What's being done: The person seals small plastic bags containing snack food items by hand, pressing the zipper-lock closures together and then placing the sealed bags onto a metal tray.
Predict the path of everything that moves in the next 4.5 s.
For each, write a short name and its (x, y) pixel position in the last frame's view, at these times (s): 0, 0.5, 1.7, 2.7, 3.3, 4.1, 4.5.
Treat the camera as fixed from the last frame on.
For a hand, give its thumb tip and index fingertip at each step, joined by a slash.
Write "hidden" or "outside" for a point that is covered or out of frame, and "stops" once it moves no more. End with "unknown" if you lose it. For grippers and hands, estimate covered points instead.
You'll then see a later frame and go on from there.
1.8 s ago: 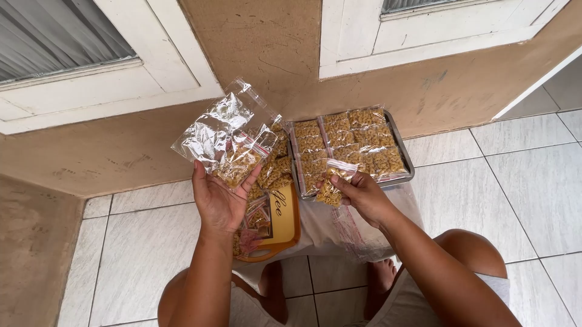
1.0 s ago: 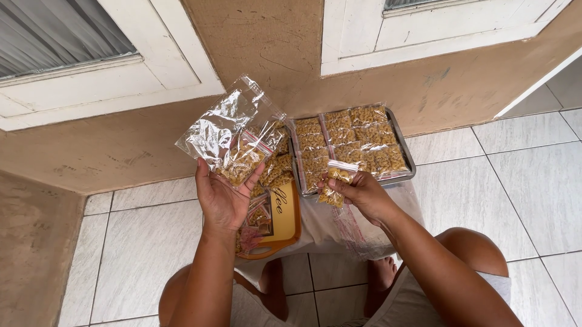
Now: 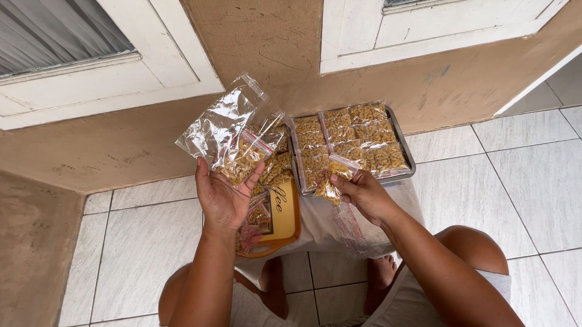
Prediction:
large clear plastic bag with snack packets: (233, 131) (238, 134) (248, 140) (323, 180) (329, 186) (334, 189) (334, 190)
small zip packet of yellow snacks: (336, 178) (338, 178) (342, 171) (346, 166) (329, 175) (327, 179) (326, 181)
left hand: (194, 155)/(223, 142) (200, 155)/(229, 141) (207, 158)/(239, 145) (286, 176)/(309, 170) (295, 178)/(303, 180) (300, 187)/(302, 184) (307, 183)/(315, 182)
right hand: (324, 171)/(338, 191) (342, 166)/(327, 175) (341, 171)/(334, 168) (362, 167)/(358, 161) (354, 183)/(346, 176) (352, 184)/(347, 172) (352, 187)/(347, 173)

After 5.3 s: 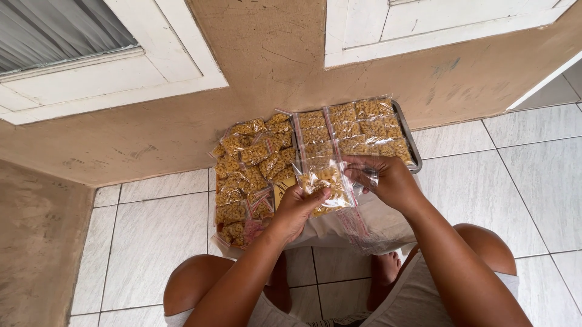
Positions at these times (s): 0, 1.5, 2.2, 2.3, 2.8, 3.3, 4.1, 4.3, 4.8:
large clear plastic bag with snack packets: (331, 184) (326, 183) (323, 182) (323, 182) (319, 173) (236, 137) (162, 138) (174, 135) (196, 132)
small zip packet of yellow snacks: (324, 176) (319, 176) (317, 178) (316, 178) (311, 170) hidden hidden hidden hidden
small zip packet of yellow snacks: hidden hidden hidden hidden hidden (255, 183) (261, 172) (254, 171) (248, 191)
left hand: (328, 191)/(321, 198) (314, 182)/(308, 196) (314, 182)/(301, 200) (313, 181)/(300, 199) (305, 177)/(305, 178) (214, 151)/(231, 148) (134, 139)/(160, 155) (150, 144)/(171, 151) (168, 146)/(189, 148)
right hand: (351, 174)/(348, 159) (347, 177)/(342, 168) (352, 177)/(341, 167) (351, 177)/(341, 168) (387, 147)/(365, 145) (331, 173)/(326, 164) (277, 182)/(276, 174) (273, 183)/(274, 179) (270, 187)/(272, 180)

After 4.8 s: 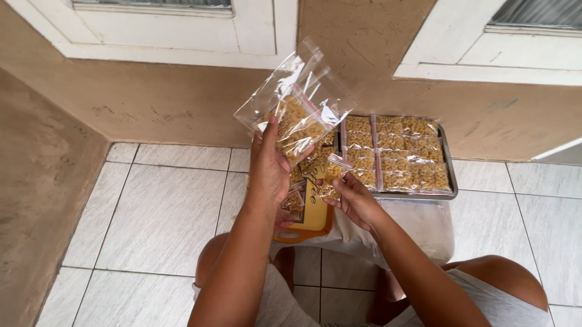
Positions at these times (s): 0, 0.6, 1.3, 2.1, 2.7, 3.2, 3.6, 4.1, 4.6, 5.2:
large clear plastic bag with snack packets: (296, 107) (325, 113) (333, 121) (341, 126) (339, 130) (349, 150) (370, 179) (392, 186) (391, 187) (391, 195)
small zip packet of yellow snacks: (333, 177) (409, 182) (429, 180) (430, 185) (430, 186) (464, 170) (485, 170) (457, 174) (435, 179) (419, 179)
left hand: (272, 114)/(278, 122) (304, 119)/(304, 125) (310, 127)/(304, 124) (310, 131)/(308, 131) (307, 139)/(299, 141) (311, 148)/(328, 150) (348, 162)/(335, 162) (371, 168)/(353, 168) (365, 170)/(349, 172) (380, 196)/(372, 184)
right hand: (334, 179)/(331, 174) (379, 199)/(383, 190) (391, 196)/(387, 181) (402, 184)/(395, 183) (406, 180)/(400, 186) (443, 171)/(437, 170) (469, 167)/(454, 170) (446, 173)/(436, 174) (433, 187)/(421, 186) (427, 195)/(421, 183)

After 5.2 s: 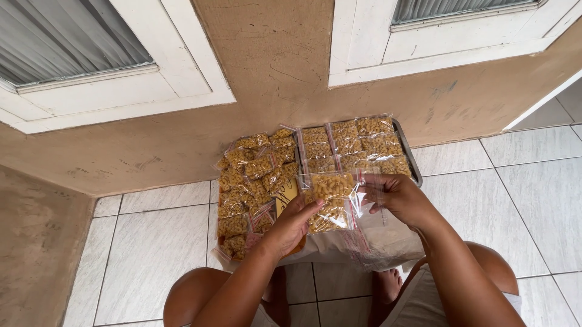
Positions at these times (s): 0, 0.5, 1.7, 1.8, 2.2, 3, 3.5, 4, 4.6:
large clear plastic bag with snack packets: (335, 201) (334, 203) (334, 207) (334, 208) (335, 212) (334, 211) (335, 210) (322, 192) (325, 184)
small zip packet of yellow snacks: (333, 186) (328, 188) (325, 191) (325, 193) (325, 196) (324, 196) (324, 194) (309, 181) hidden
left hand: (321, 204)/(319, 192) (320, 209)/(322, 201) (320, 207)/(322, 200) (328, 204)/(326, 208) (326, 206)/(329, 202) (328, 205)/(332, 206) (324, 201)/(332, 203) (305, 188)/(313, 190) (297, 189)/(304, 184)
right hand: (365, 194)/(361, 183) (361, 197)/(353, 181) (358, 195)/(355, 184) (359, 197)/(355, 186) (357, 198)/(348, 188) (349, 204)/(348, 197) (350, 198)/(350, 193) (388, 164)/(367, 170) (328, 195)/(333, 185)

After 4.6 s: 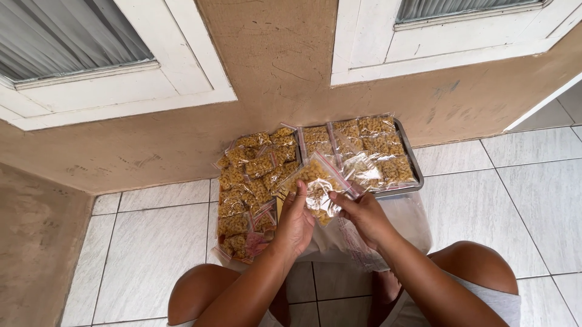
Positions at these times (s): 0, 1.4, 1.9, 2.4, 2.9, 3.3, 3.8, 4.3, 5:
large clear plastic bag with snack packets: (326, 183) (339, 184) (335, 189) (333, 189) (340, 182) (337, 191) stops
left hand: (298, 188)/(304, 183) (338, 214)/(329, 202) (330, 204)/(324, 191) (321, 200)/(318, 193) (336, 214)/(330, 200) (327, 204)/(322, 186) (326, 202)/(320, 183) (302, 186)/(316, 182) (297, 182)/(318, 178)
right hand: (329, 195)/(334, 185) (348, 205)/(349, 181) (348, 206)/(347, 194) (351, 200)/(351, 191) (355, 195)/(354, 186) (354, 203)/(350, 192) (351, 203)/(347, 191) (355, 193)/(348, 183) (353, 200)/(350, 177)

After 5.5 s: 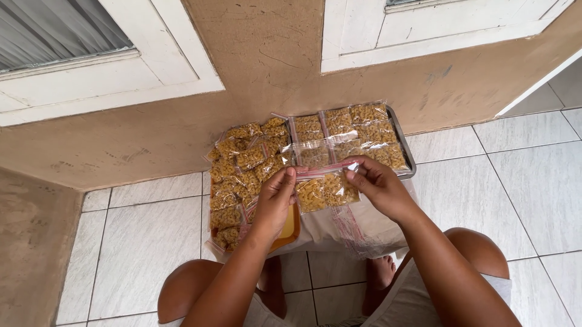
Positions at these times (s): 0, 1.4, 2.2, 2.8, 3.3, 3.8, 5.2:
large clear plastic bag with snack packets: (325, 179) (326, 173) (322, 171) (325, 177) (328, 185) (325, 211) (322, 171)
left hand: (289, 172)/(304, 170) (301, 178)/(296, 157) (293, 175)/(295, 162) (296, 177)/(296, 173) (297, 183)/(298, 183) (328, 218)/(323, 202) (300, 178)/(301, 177)
right hand: (352, 174)/(344, 164) (358, 164)/(355, 158) (356, 170)/(352, 161) (353, 171)/(352, 166) (355, 170)/(352, 170) (334, 201)/(327, 204) (342, 188)/(352, 185)

